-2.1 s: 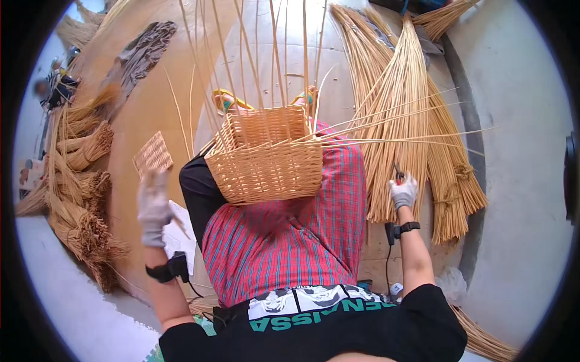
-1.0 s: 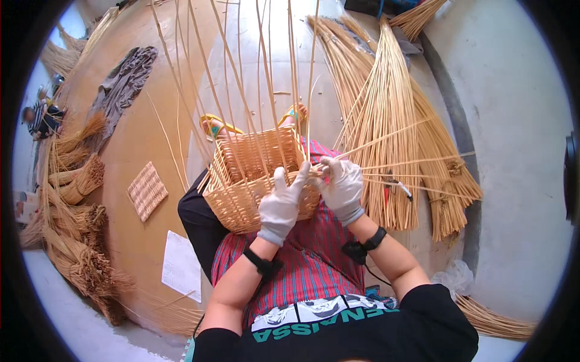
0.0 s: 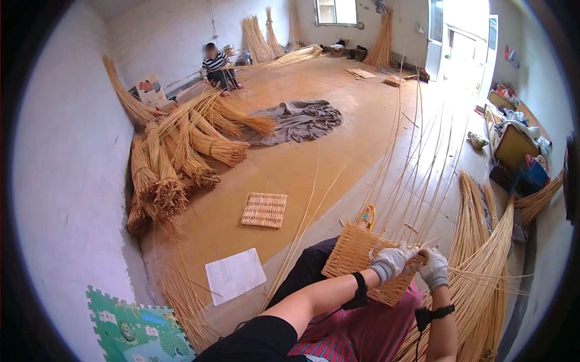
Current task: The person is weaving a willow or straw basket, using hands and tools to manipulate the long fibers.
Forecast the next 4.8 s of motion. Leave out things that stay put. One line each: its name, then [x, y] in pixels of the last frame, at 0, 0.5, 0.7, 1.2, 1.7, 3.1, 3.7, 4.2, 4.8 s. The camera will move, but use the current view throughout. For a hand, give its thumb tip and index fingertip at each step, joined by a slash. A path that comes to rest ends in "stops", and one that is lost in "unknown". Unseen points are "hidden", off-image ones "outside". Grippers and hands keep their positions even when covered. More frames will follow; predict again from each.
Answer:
blue and white tape measure: hidden hidden hidden hidden hidden [373, 327] [370, 327] [393, 328] [390, 356]
left hand: [406, 264]/[416, 246] [408, 264]/[414, 250] [411, 267]/[414, 251] [408, 265]/[413, 251] [391, 278]/[392, 262] [383, 307]/[385, 309] [383, 310]/[384, 316] [407, 294]/[404, 294] [404, 246]/[404, 228]
right hand: [413, 267]/[421, 254] [411, 271]/[420, 257] [412, 271]/[423, 256] [413, 269]/[420, 256] [415, 276]/[423, 261] [393, 319]/[396, 318] [394, 318]/[397, 316] [417, 321]/[403, 320] [399, 341]/[394, 340]

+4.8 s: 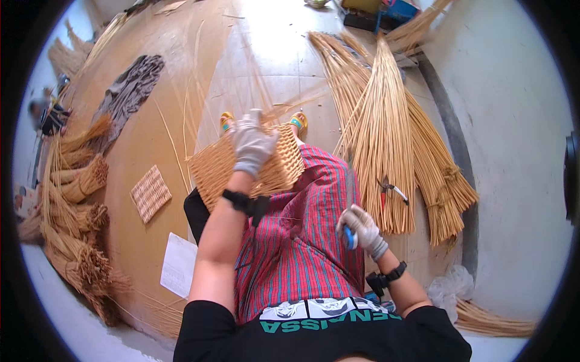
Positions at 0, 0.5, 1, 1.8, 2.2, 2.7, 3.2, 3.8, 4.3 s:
woven willow basket: [246, 165] [277, 167] [274, 173] [272, 171] [276, 167] [274, 166] [272, 168] [268, 167] [260, 165]
blue and white tape measure: [349, 237] [341, 265] stops
single loose willow strand: hidden hidden hidden hidden hidden hidden hidden [357, 142] [350, 166]
left hand: [273, 128]/[259, 112] [233, 153]/[228, 142] [234, 180]/[224, 166] [264, 193]/[253, 160] [253, 189]/[249, 158] [255, 193]/[249, 160] [247, 191]/[251, 162] [303, 161]/[301, 157] [299, 163]/[300, 153]
right hand: [344, 217]/[340, 219] [331, 226]/[334, 210] [304, 183]/[311, 157] [266, 115]/[268, 83] [315, 180]/[321, 154] [260, 167]/[280, 124] [325, 159]/[329, 149] [321, 154]/[328, 151] [290, 124]/[274, 121]

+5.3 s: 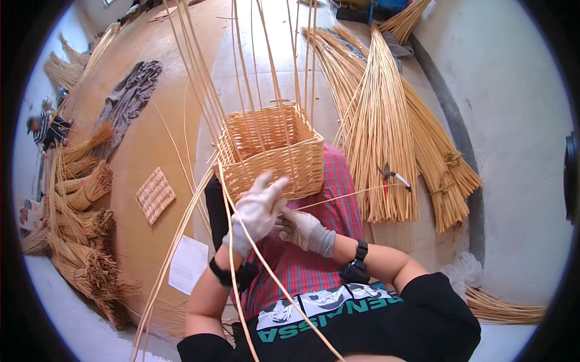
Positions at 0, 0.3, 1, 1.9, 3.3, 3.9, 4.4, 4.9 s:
woven willow basket: [270, 154] [270, 154] [268, 154] [263, 152] [258, 155] [266, 146] [261, 157] [268, 153]
single loose willow strand: [333, 198] [299, 211] [280, 213] stops
left hand: [279, 200]/[284, 183] [233, 204]/[228, 198] [216, 176]/[216, 160] [233, 170]/[229, 164] [219, 183]/[197, 173] [208, 162]/[211, 162] [229, 164]/[222, 156] [235, 171]/[231, 163]
right hand: [283, 207]/[273, 213] [252, 239]/[248, 236] [227, 239]/[225, 224] [248, 116]/[267, 77] [231, 245]/[212, 228] [152, 164]/[146, 164] [166, 125]/[163, 130] [287, 185]/[278, 185]

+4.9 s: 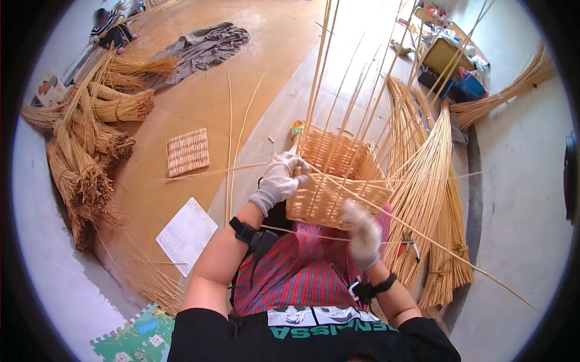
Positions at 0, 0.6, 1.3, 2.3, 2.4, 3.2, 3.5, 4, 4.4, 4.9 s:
left hand: [303, 180]/[303, 171] [323, 202]/[328, 165] [300, 181]/[292, 172] [300, 174]/[297, 172] [301, 175]/[296, 173] [335, 197]/[350, 178] [305, 179]/[300, 166] [326, 175]/[303, 171] [321, 178]/[300, 170] [306, 180]/[300, 159]
right hand: [355, 218]/[346, 215] [358, 129]/[370, 102] [274, 213]/[274, 194] [346, 176]/[348, 165] [337, 149]/[342, 129] [389, 195]/[401, 179] [305, 230]/[309, 214] [366, 169]/[373, 160] [366, 191]/[372, 178] [268, 211]/[271, 201]

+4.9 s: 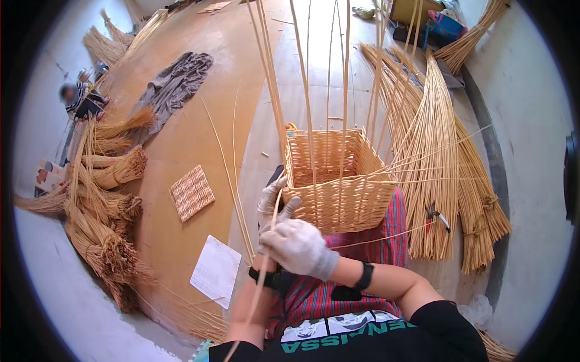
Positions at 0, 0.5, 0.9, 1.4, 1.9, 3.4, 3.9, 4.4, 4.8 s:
left hand: [297, 200]/[285, 179] [296, 197]/[280, 182] [295, 184]/[283, 187] [298, 196]/[291, 187] [297, 197]/[289, 183] stops
right hand: [264, 248]/[262, 238] [337, 195]/[328, 192] [310, 159]/[305, 127] [314, 197]/[320, 168] [308, 198]/[315, 169] [307, 196]/[312, 170] [306, 192]/[311, 170] [303, 170]/[319, 180] [303, 166]/[322, 180]

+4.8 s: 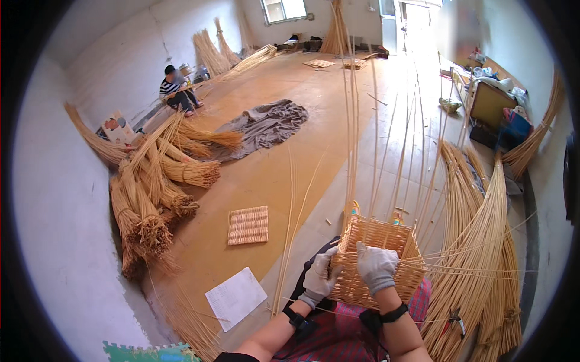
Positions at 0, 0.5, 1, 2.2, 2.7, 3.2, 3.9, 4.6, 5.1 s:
red-handled pruning shears: [453, 321] [453, 321] [453, 321] [453, 321] [453, 321] [451, 320] [448, 331] [400, 345] [415, 347]
blue and white tape measure: outside outside outside hidden hidden hidden [374, 303] [368, 322] [368, 320]
left hand: [341, 266]/[336, 249] [351, 235]/[351, 220] [347, 239]/[350, 221] [359, 315]/[364, 308] outside/[395, 342] [366, 317]/[365, 323] [377, 278]/[383, 286] [374, 300]/[378, 304] [373, 299]/[378, 304]
right hand: [360, 243]/[370, 259] [373, 214]/[377, 223] [379, 241]/[387, 222] outside outside/[367, 358] [448, 326]/[459, 316] [453, 343]/[457, 338] [414, 348]/[415, 340] [404, 349]/[426, 333]

